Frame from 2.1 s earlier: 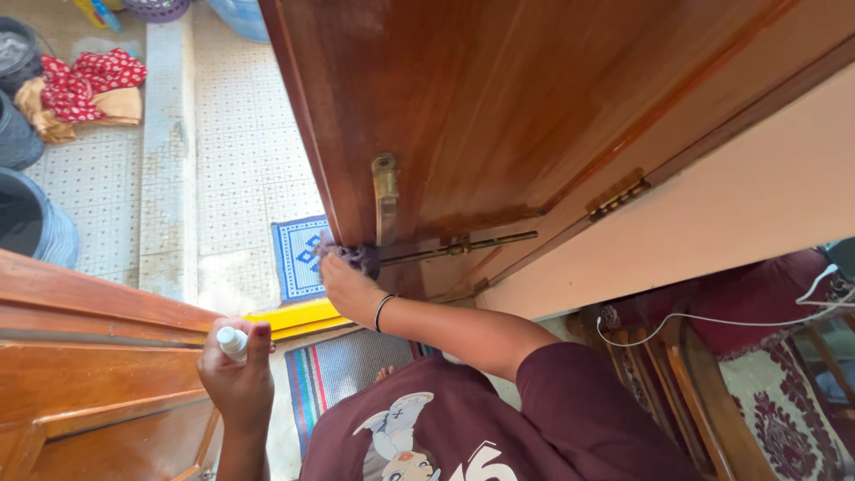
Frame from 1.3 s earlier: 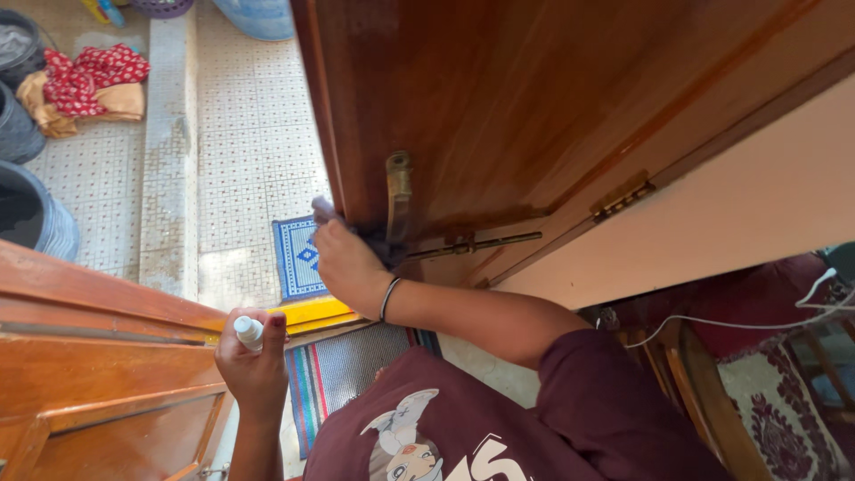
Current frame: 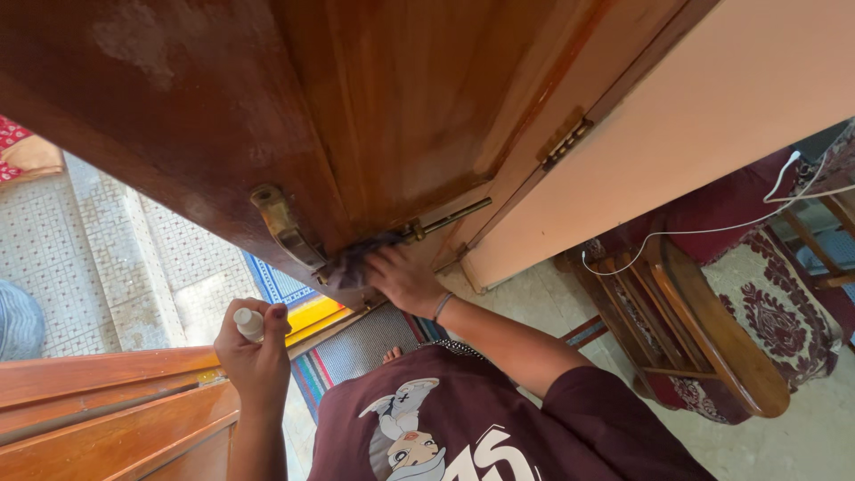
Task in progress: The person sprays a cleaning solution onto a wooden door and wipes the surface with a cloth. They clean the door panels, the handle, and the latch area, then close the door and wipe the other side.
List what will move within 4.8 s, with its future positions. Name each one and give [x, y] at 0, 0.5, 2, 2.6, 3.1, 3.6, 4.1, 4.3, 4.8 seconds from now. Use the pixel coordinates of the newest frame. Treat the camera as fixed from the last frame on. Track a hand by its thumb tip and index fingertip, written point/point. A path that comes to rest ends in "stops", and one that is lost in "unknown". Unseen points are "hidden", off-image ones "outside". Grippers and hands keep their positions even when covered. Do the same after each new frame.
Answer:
small clear spray bottle with white top: [250, 325] [271, 304] [268, 310] [283, 311] [288, 345] [343, 326] [344, 332] [343, 334] [315, 345]
purple-grey cloth: [361, 262] [435, 230] [543, 187] [446, 209] [511, 191] [531, 149] [537, 169] [499, 184] [517, 211]
left hand: [276, 304]/[275, 321] [297, 289]/[292, 306] [295, 291]/[291, 307] [310, 294]/[304, 311] [313, 322]/[311, 341] [367, 309]/[361, 324] [366, 312]/[362, 331] [365, 315]/[362, 334] [338, 323]/[334, 342]
right hand: [381, 282]/[369, 269] [448, 250]/[442, 234] [540, 191]/[546, 176] [456, 226]/[450, 210] [516, 204]/[517, 186] [525, 171]/[551, 145] [532, 190]/[543, 166] [510, 203]/[503, 178] [520, 225]/[520, 209]

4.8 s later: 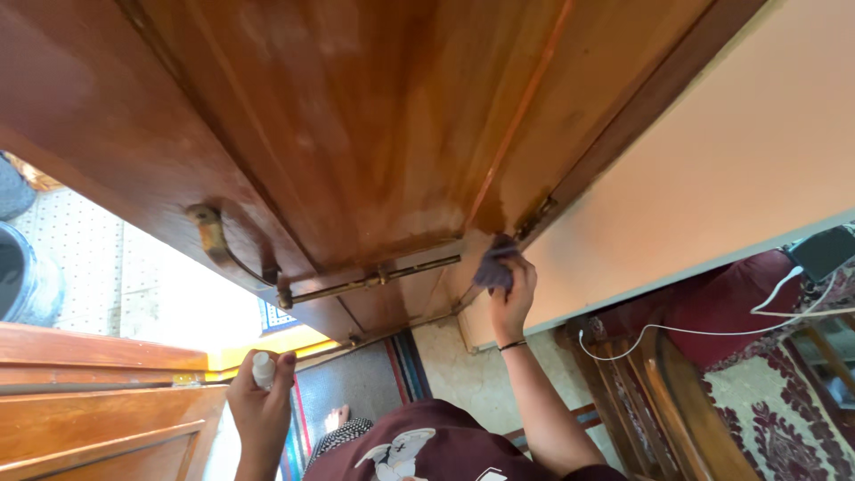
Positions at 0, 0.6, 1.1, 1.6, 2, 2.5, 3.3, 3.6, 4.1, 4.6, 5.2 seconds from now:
small clear spray bottle with white top: [263, 370] [154, 372] [87, 363] [89, 352] [106, 341] [108, 343] [195, 336] [198, 340] [255, 324] [275, 319] [355, 300]
purple-grey cloth: [497, 265] [283, 299] [297, 282] [292, 282] [231, 279] [278, 299] [326, 294] [464, 275] [396, 273] [505, 234] [506, 227]
left hand: [289, 353]/[284, 371] [184, 357]/[179, 372] [120, 350]/[117, 363] [121, 343]/[115, 355] [138, 333]/[131, 347] [141, 338]/[133, 350] [225, 336]/[209, 345] [228, 338]/[213, 348] [285, 324]/[266, 332] [302, 318]/[288, 323] [381, 298]/[364, 306]
right hand: [499, 279]/[500, 262] [281, 322]/[271, 305] [303, 300]/[293, 285] [297, 295]/[286, 276] [220, 302]/[210, 281] [292, 311]/[284, 304] [341, 308]/[332, 295] [459, 285]/[461, 272] [385, 281]/[404, 262] [496, 241]/[519, 225] [506, 227]/[515, 213]

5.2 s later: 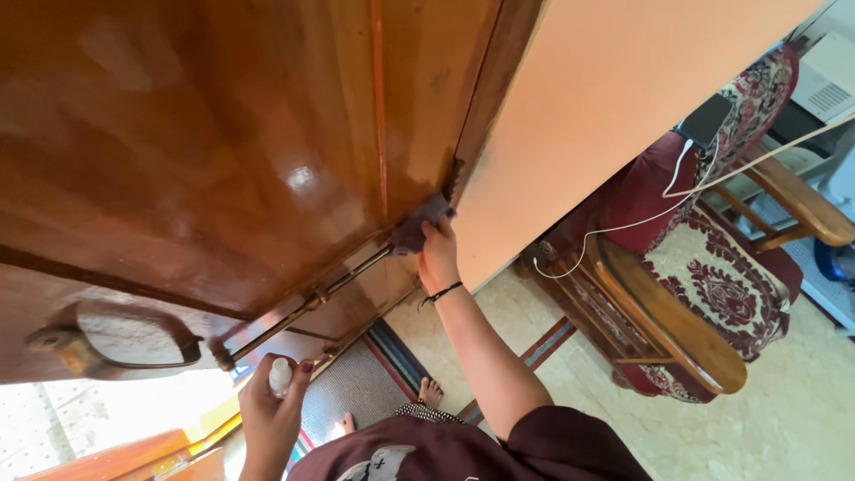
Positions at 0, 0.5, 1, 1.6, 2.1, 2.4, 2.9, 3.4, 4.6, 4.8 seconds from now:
small clear spray bottle with white top: [281, 377] [282, 380] [270, 377] [277, 345] [361, 339] [359, 320] [311, 328] [256, 405] outside outside
purple-grey cloth: [421, 224] [388, 239] [447, 261] [442, 310] [461, 364] [470, 368] [442, 344] [401, 341] [305, 471] [306, 479]
wooden door leaf with brass handle and hasp latch: [147, 461] [147, 461] [147, 461] [147, 461] [147, 461] [147, 461] [147, 461] [147, 461] [147, 461] outside
left hand: [307, 362]/[294, 378] [305, 369]/[304, 370] [224, 382]/[267, 356] [254, 329]/[285, 329] [364, 310]/[370, 329] [360, 298]/[365, 317] [305, 305]/[318, 323] [233, 377]/[264, 388] outside outside
right hand: [421, 225]/[424, 208] [395, 260]/[391, 254] [455, 270]/[449, 255] [454, 319]/[451, 303] [470, 377]/[469, 361] [477, 381]/[478, 366] [453, 353]/[451, 336] [409, 338]/[401, 316] [313, 465]/[302, 455] [314, 474]/[300, 463]

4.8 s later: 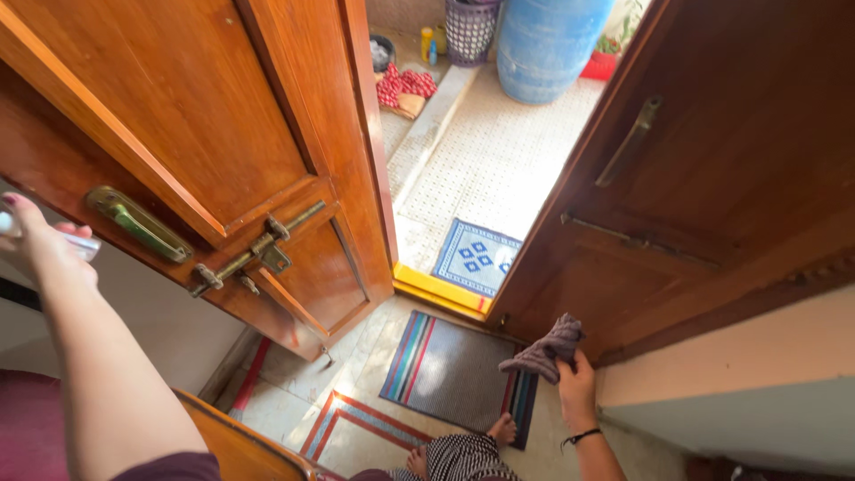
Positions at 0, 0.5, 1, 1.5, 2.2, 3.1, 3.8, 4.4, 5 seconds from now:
small clear spray bottle with white top: [56, 239] [126, 250] [150, 285] [257, 272] [382, 258] [377, 262] [379, 256] [422, 287] [425, 264]
purple-grey cloth: [548, 349] [563, 344] [563, 275] [531, 260] [485, 243] [484, 239] [492, 236] [530, 225] [632, 189]
wooden door leaf with brass handle and hasp latch: [200, 127] [241, 137] [282, 159] [366, 170] [417, 116] [397, 109] [409, 121] [446, 146] [415, 184]
left hand: [14, 198]/[12, 213] [90, 213]/[96, 221] [154, 257]/[159, 268] [277, 248]/[263, 268] [398, 235]/[377, 247] [389, 237]/[371, 251] [394, 232]/[378, 250] [442, 262]/[437, 270] [436, 243]/[437, 238]
right hand: [557, 352]/[556, 338] [573, 350]/[571, 335] [577, 277]/[570, 262] [543, 261]/[534, 251] [495, 235]/[481, 226] [491, 228]/[477, 221] [503, 225]/[491, 220] [546, 197]/[535, 180] [663, 161]/[668, 141]

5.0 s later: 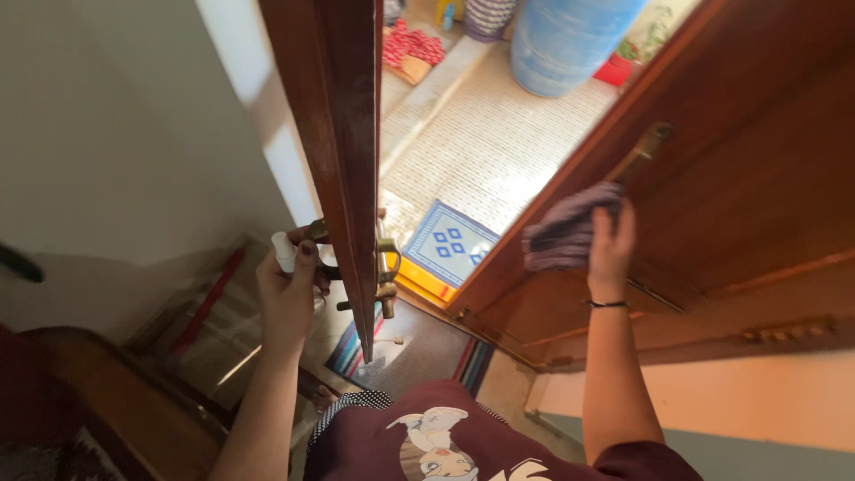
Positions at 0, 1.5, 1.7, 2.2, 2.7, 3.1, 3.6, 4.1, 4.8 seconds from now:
small clear spray bottle with white top: [291, 261] [530, 178] [512, 194] [508, 222] [570, 204] [581, 208] [578, 220] [553, 220] [523, 211]
purple-grey cloth: [568, 228] [577, 256] [576, 275] [607, 335] [625, 354] [630, 359] [629, 356] [624, 392] [621, 401]
wooden door leaf with brass handle and long slide bolt: [708, 214] [766, 228] [765, 234] [782, 250] [779, 282] [792, 288] [791, 305] [778, 343] [753, 369]
wooden door leaf with brass handle and hasp latch: [341, 160] [451, 107] [441, 112] [453, 143] [472, 140] [490, 140] [495, 143] [498, 146] [491, 148]
left hand: [309, 240]/[320, 232] [556, 177]/[549, 177] [540, 196]/[532, 197] [536, 224]/[529, 220] [603, 210]/[585, 211] [611, 215]/[594, 216] [609, 229]/[592, 228] [584, 232]/[567, 231] [551, 222]/[538, 225]
right hand: [605, 208]/[618, 187] [607, 230]/[617, 221] [603, 254]/[615, 241] [631, 314]/[639, 299] [651, 331]/[657, 315] [655, 340]/[663, 324] [662, 341]/[671, 325] [664, 381]/[669, 362] [669, 398]/[671, 380]

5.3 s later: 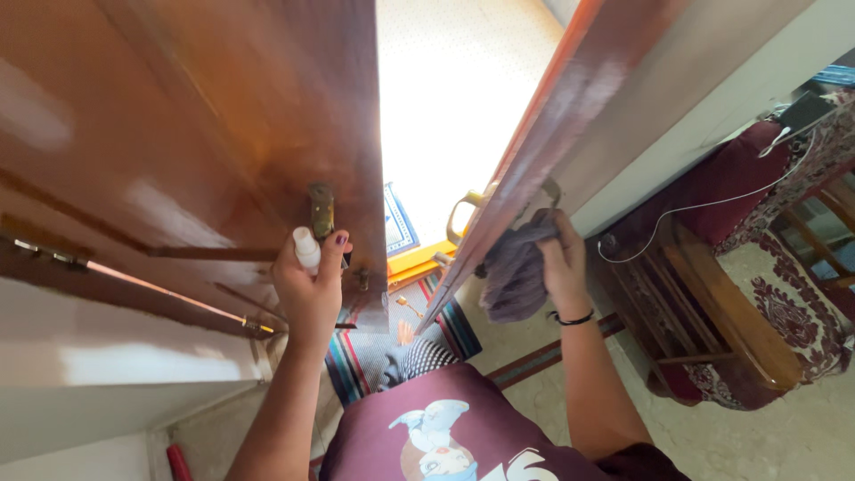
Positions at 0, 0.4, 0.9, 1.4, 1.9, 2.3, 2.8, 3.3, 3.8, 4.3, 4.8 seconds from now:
small clear spray bottle with white top: [307, 250] [313, 201] [308, 126] [307, 129] [235, 153] [36, 69] outside outside hidden hidden hidden
purple-grey cloth: [517, 269] [436, 218] [397, 171] [396, 173] [478, 204] [309, 49] [237, 54] [243, 66] [235, 50] [233, 53] [238, 61]
wooden door leaf with brass handle and long slide bolt: [561, 140] [519, 82] [511, 55] [511, 46] outside stops
wooden door leaf with brass handle and hasp latch: [207, 167] [198, 128] [169, 87] [165, 94] outside stops
left hand: [341, 234]/[335, 244] [344, 189]/[338, 195] [337, 115]/[327, 119] [335, 118]/[328, 122] [254, 136]/[250, 140] [1, 55]/[34, 47] outside/[21, 22] outside unknown
right hand: [540, 231]/[531, 222] [464, 179]/[465, 163] [421, 129]/[429, 123] [421, 135]/[423, 123] [504, 174]/[498, 164] [340, 96]/[338, 44] [238, 94]/[224, 36] [247, 104]/[234, 55] [243, 97]/[223, 38] [244, 99]/[221, 38] [249, 105]/[226, 47]

